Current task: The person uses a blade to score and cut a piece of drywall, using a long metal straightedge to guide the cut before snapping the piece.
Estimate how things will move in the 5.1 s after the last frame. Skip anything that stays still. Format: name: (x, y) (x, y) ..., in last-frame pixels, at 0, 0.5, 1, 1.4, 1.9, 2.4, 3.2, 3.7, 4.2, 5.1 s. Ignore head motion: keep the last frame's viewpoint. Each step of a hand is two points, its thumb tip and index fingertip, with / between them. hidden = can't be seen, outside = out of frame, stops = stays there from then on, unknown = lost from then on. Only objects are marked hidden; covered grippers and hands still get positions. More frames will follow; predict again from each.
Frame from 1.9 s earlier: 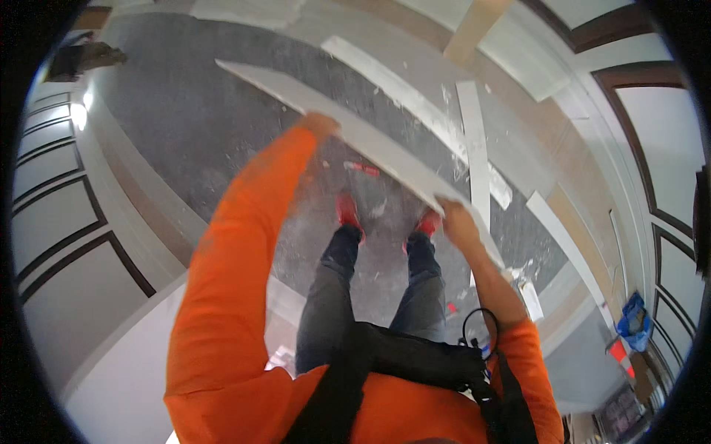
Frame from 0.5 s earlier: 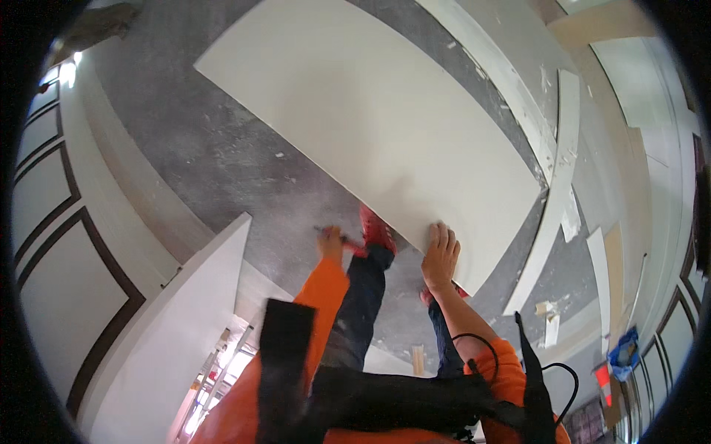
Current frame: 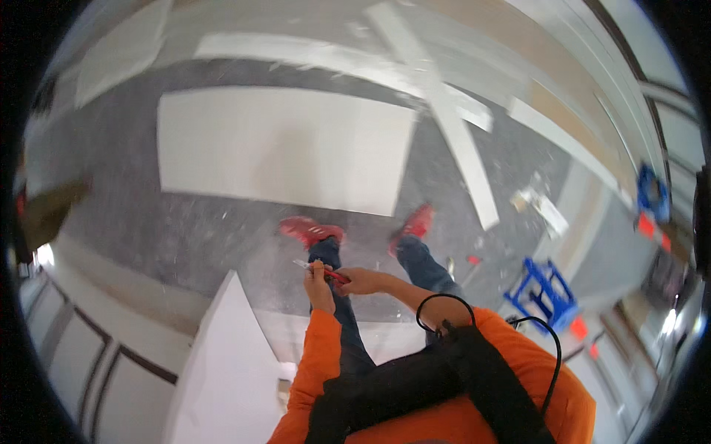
red utility knife: (330, 274) (434, 298) (499, 262) (520, 271) (542, 259) (595, 202) (605, 179) (612, 163) (608, 233) (640, 251)
long metal straightedge: hidden hidden (621, 136) (621, 136) (621, 136) (621, 136) (610, 122) (640, 147) (684, 209) (598, 254)
left hand: (317, 262)/(321, 267) (437, 293)/(432, 288) (436, 204)/(427, 197) (449, 155)/(441, 156) (531, 130)/(519, 123) (608, 105)/(603, 95) (595, 99)/(599, 93) (619, 115)/(616, 109) unknown
right hand: (338, 287)/(335, 277) (439, 315)/(434, 306) (497, 265)/(485, 268) (523, 275)/(516, 279) (547, 254)/(540, 257) (597, 199)/(590, 200) (601, 168)/(596, 175) (604, 160)/(599, 160) (604, 255)/(601, 251) (655, 267)/(648, 263)

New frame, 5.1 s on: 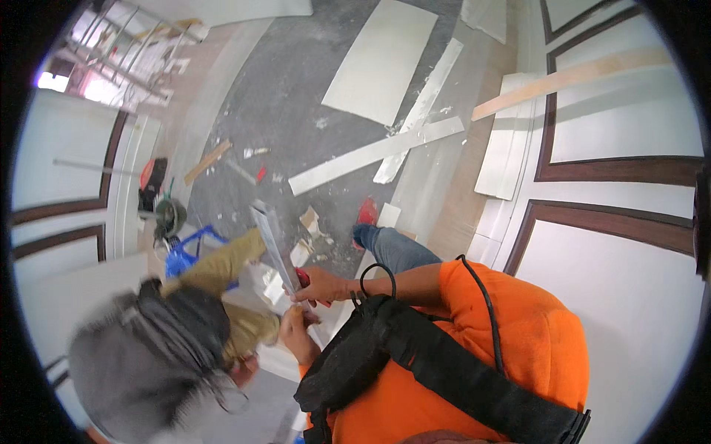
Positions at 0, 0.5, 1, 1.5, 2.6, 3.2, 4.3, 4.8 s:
white drywall panel: (380, 61) (380, 61) (380, 61) (380, 61) (375, 69) (368, 61) (352, 45) (349, 46)
red utility knife: (302, 277) (275, 57) (356, 81) (391, 151) (395, 158) (385, 162) (354, 129) (376, 119)
long metal straightedge: (278, 255) (150, 85) outside (441, 77) (436, 134) (429, 135) (377, 74) (404, 82)
left hand: (296, 307)/(305, 305) (189, 33)/(189, 58) unknown
right hand: (292, 295)/(292, 289) (242, 85)/(244, 63) (333, 82)/(351, 74) (384, 145)/(392, 151) (389, 149)/(393, 159) (380, 155)/(383, 164) (351, 124)/(358, 128) (371, 114)/(374, 121)

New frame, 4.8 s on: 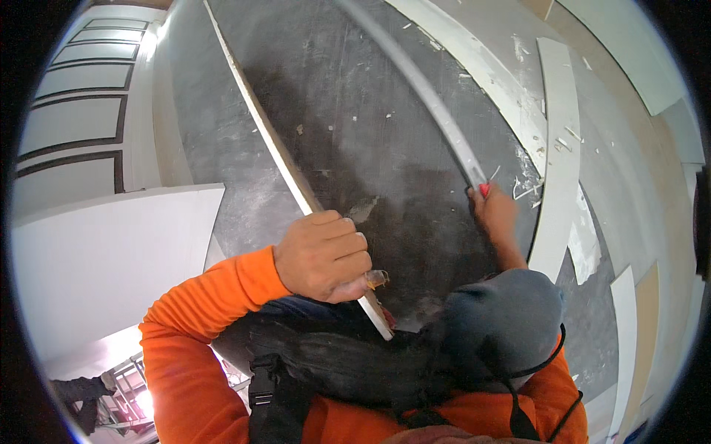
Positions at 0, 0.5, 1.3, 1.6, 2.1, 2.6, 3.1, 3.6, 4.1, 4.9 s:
white drywall panel: (287, 169) (362, 142) (341, 135) stops
red utility knife: (484, 190) (554, 221) (502, 201) (510, 261) (494, 242) (486, 227) (494, 237) (500, 248) (493, 260) (491, 263)
long metal straightedge: (420, 83) (526, 98) (405, 102) (386, 110) (408, 114) (413, 108) (406, 101) (391, 81) (386, 85) (372, 71)
left hand: (368, 274)/(354, 267) (477, 186)/(473, 179) (416, 88)/(412, 97) (383, 76)/(369, 90) (391, 94)/(360, 79) (398, 80)/(360, 67) (378, 58)/(342, 52) (390, 64)/(358, 53) (388, 68)/(357, 56) (343, 31)/(321, 29)
right hand: (470, 194)/(486, 195) (538, 213)/(557, 206) (480, 207)/(491, 193) (493, 261)/(504, 252) (478, 247)/(492, 217) (486, 236)/(500, 211) (490, 240)/(502, 215) (496, 251)/(507, 226) (491, 261)/(504, 233) (493, 268)/(503, 235)

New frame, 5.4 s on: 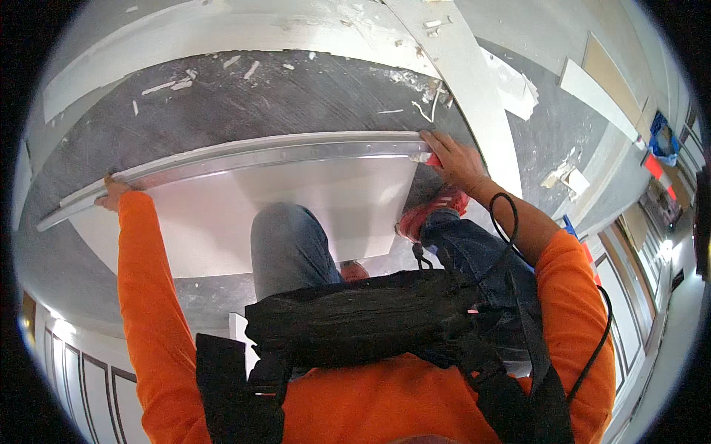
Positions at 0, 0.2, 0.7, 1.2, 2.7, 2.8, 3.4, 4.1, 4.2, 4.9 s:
red utility knife: (432, 160) (431, 160) (437, 156) (437, 147) hidden hidden hidden (416, 141) (416, 141) (430, 142)
long metal straightedge: (228, 161) (237, 157) (244, 156) (196, 169) (164, 154) (165, 155) (176, 178) (200, 166) (198, 167) (173, 163)
left hand: (108, 173)/(98, 202) (110, 173)/(99, 203) (107, 172)/(102, 196) (109, 172)/(102, 197) (118, 163)/(105, 192) (118, 164)/(105, 193) (116, 184)/(109, 208) (103, 179)/(97, 207) stops
right hand: (436, 163)/(424, 131) (435, 165)/(424, 132) (432, 161)/(431, 134) (439, 155)/(437, 131) (453, 139)/(450, 117) (452, 142)/(448, 119) (426, 147)/(421, 124) (413, 155)/(408, 126) (413, 155)/(410, 127) (424, 154)/(420, 121)

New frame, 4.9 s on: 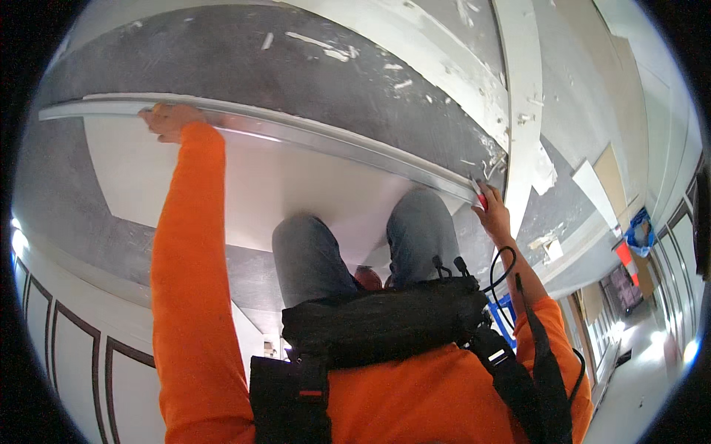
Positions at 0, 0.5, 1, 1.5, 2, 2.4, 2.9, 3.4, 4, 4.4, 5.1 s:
red utility knife: (481, 200) (476, 192) (474, 195) (476, 197) (466, 194) (477, 198) (476, 199) (477, 198) (383, 150) (383, 141) (402, 149)
long metal straightedge: (267, 127) (229, 119) (232, 118) (223, 123) (265, 142) (299, 142) (301, 142) (282, 142) (266, 129) (253, 126) (171, 117)
left hand: (161, 101)/(144, 113) (170, 102)/(141, 122) (164, 104)/(143, 119) (156, 107)/(132, 124) (139, 115)/(119, 134) (144, 107)/(126, 125) (148, 104)/(130, 125) (140, 122)/(127, 127) (158, 108)/(146, 111) (155, 108)/(139, 119) (109, 120)/(101, 125)
right hand: (473, 207)/(480, 182) (471, 199)/(475, 177) (471, 199)/(474, 177) (473, 196)/(474, 180) (463, 196)/(467, 178) (468, 203)/(483, 185) (469, 204)/(478, 187) (469, 200)/(482, 182) (363, 157)/(381, 157) (363, 153)/(379, 149) (383, 156)/(398, 157)

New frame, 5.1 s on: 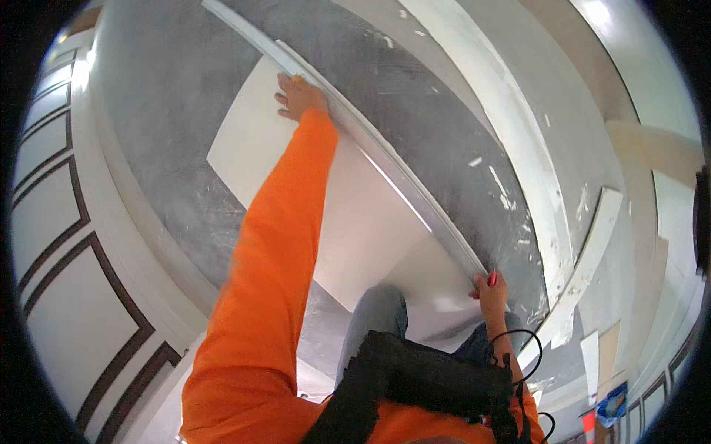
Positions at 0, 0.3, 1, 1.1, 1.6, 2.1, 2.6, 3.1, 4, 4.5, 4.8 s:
red utility knife: (491, 277) (493, 267) (292, 45) (291, 46) (290, 55) (361, 84) (298, 38) (280, 45) (348, 102) (411, 170) (305, 45)
long metal straightedge: (361, 139) (358, 131) (347, 113) (348, 113) (352, 122) (358, 123) (351, 113) (346, 113) (346, 118) (351, 127) (349, 114)
left hand: (298, 81)/(283, 76) (293, 77)/(280, 72) (302, 79)/(286, 76) (303, 80)/(287, 76) (307, 82)/(287, 78) (309, 78)/(286, 70) (302, 63)/(284, 53) (304, 68)/(284, 57) (297, 67)/(280, 56) (297, 69)/(278, 59) (304, 66)/(284, 55)
right hand: (477, 276)/(485, 282) (482, 261)/(491, 263) (301, 60)/(307, 56) (304, 61)/(305, 55) (292, 71)/(306, 69) (360, 96)/(367, 91) (299, 57)/(307, 46) (273, 62)/(293, 58) (356, 117)/(362, 107) (412, 174)/(420, 168) (311, 64)/(318, 54)

